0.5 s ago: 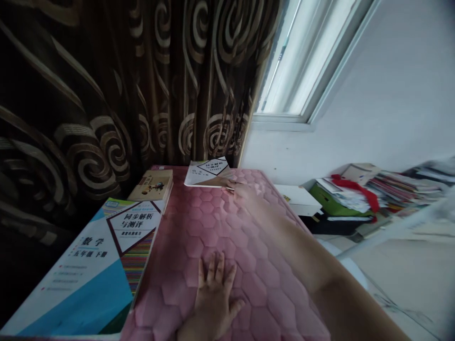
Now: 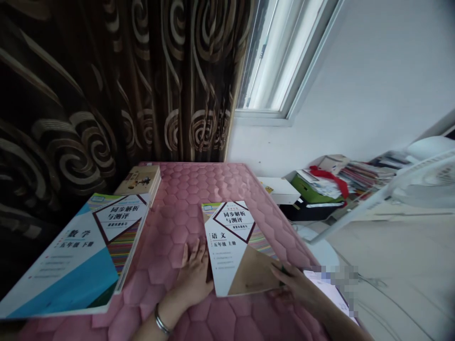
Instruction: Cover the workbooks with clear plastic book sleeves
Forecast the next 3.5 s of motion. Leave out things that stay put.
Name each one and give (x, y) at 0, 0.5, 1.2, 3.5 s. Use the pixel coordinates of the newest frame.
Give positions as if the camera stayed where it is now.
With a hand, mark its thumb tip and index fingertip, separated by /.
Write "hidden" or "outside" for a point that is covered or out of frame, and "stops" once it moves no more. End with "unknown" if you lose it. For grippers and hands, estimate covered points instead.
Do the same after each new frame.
left hand: (214, 277)/(212, 247) (217, 298)/(212, 253) (216, 305)/(216, 257) (219, 290)/(217, 264)
right hand: (268, 259)/(266, 261) (274, 264)/(268, 261) (281, 272)/(271, 262) (255, 225)/(253, 231)

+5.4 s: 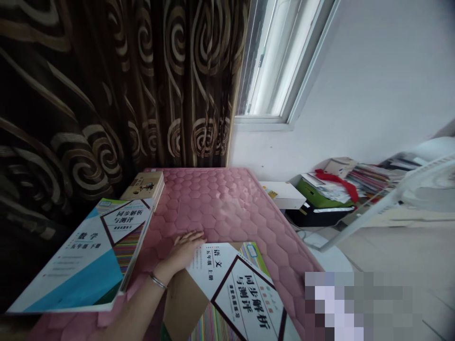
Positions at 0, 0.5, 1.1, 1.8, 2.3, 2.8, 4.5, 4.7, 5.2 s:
white and brown Chinese workbook: (226, 294) (224, 292) (225, 293) (227, 293) (225, 298) (221, 287) (222, 269) stops
clear plastic book sleeve: (238, 220) (238, 220) (238, 220) (238, 220) (238, 220) (238, 220) hidden (210, 208) (205, 216)
left hand: (195, 247)/(208, 241) (193, 248)/(206, 239) (195, 244)/(203, 240) outside/(192, 310) (176, 258)/(176, 265) (178, 238)/(178, 244) unknown

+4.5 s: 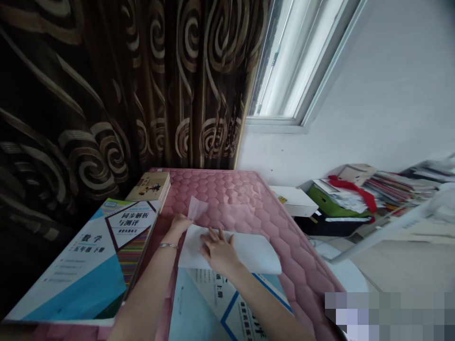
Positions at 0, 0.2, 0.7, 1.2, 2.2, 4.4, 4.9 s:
clear plastic book sleeve: hidden (220, 215) (215, 224) (210, 222) (211, 224) (211, 217) (212, 212)
right hand: (200, 247)/(200, 238) (199, 249)/(200, 239) (197, 254)/(197, 245) (194, 254)/(194, 244) (193, 259)/(189, 248) unknown

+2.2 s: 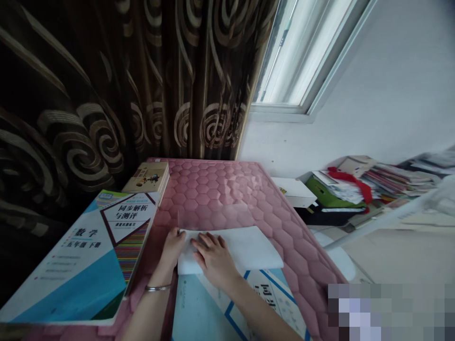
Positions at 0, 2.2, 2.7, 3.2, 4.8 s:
clear plastic book sleeve: (215, 218) (214, 210) (215, 205) (218, 203) (222, 204)
left hand: (184, 233)/(184, 236) (182, 224)/(184, 232) (181, 221)/(184, 230) (182, 222)/(185, 229) (185, 223)/(185, 228)

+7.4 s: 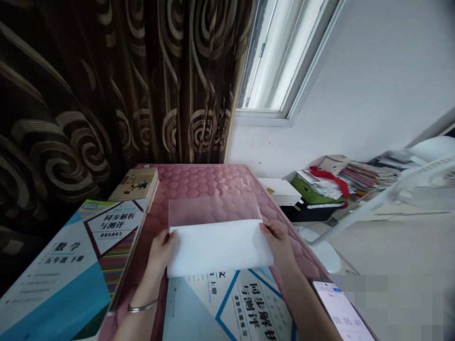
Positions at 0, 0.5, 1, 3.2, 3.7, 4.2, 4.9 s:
clear plastic book sleeve: (213, 209) (218, 209) (212, 207) (221, 210) (222, 210) (222, 206) (221, 213)
left hand: (179, 230)/(175, 239) (180, 233)/(177, 239) (176, 235)/(176, 235) (251, 199)/(249, 203) (242, 196)/(238, 200) (168, 231)/(166, 241) (174, 233)/(170, 243)
right hand: (259, 224)/(259, 225) (263, 225)/(263, 226) (262, 227)/(264, 228) (265, 231)/(259, 235) unknown

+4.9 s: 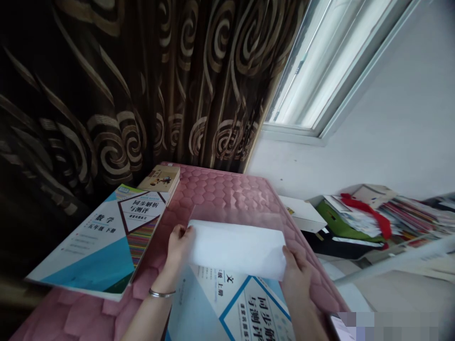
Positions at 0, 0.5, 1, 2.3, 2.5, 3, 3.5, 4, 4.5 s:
white and brown Chinese workbook: (232, 282) (231, 295) (228, 292) (233, 300) (232, 300) (232, 303) (233, 301) (234, 302) (229, 300)
clear plastic book sleeve: (238, 218) (233, 234) (233, 233) (235, 240) (234, 238) (235, 241) (238, 234) (235, 235) (234, 229)
left hand: (192, 227)/(186, 234) (191, 237)/(184, 237) (187, 237)/(191, 236) (185, 253)/(190, 236) (184, 255)/(193, 243) (184, 256)/(195, 244) (187, 228)/(186, 233) (190, 228)/(194, 233) (189, 229)/(196, 226)

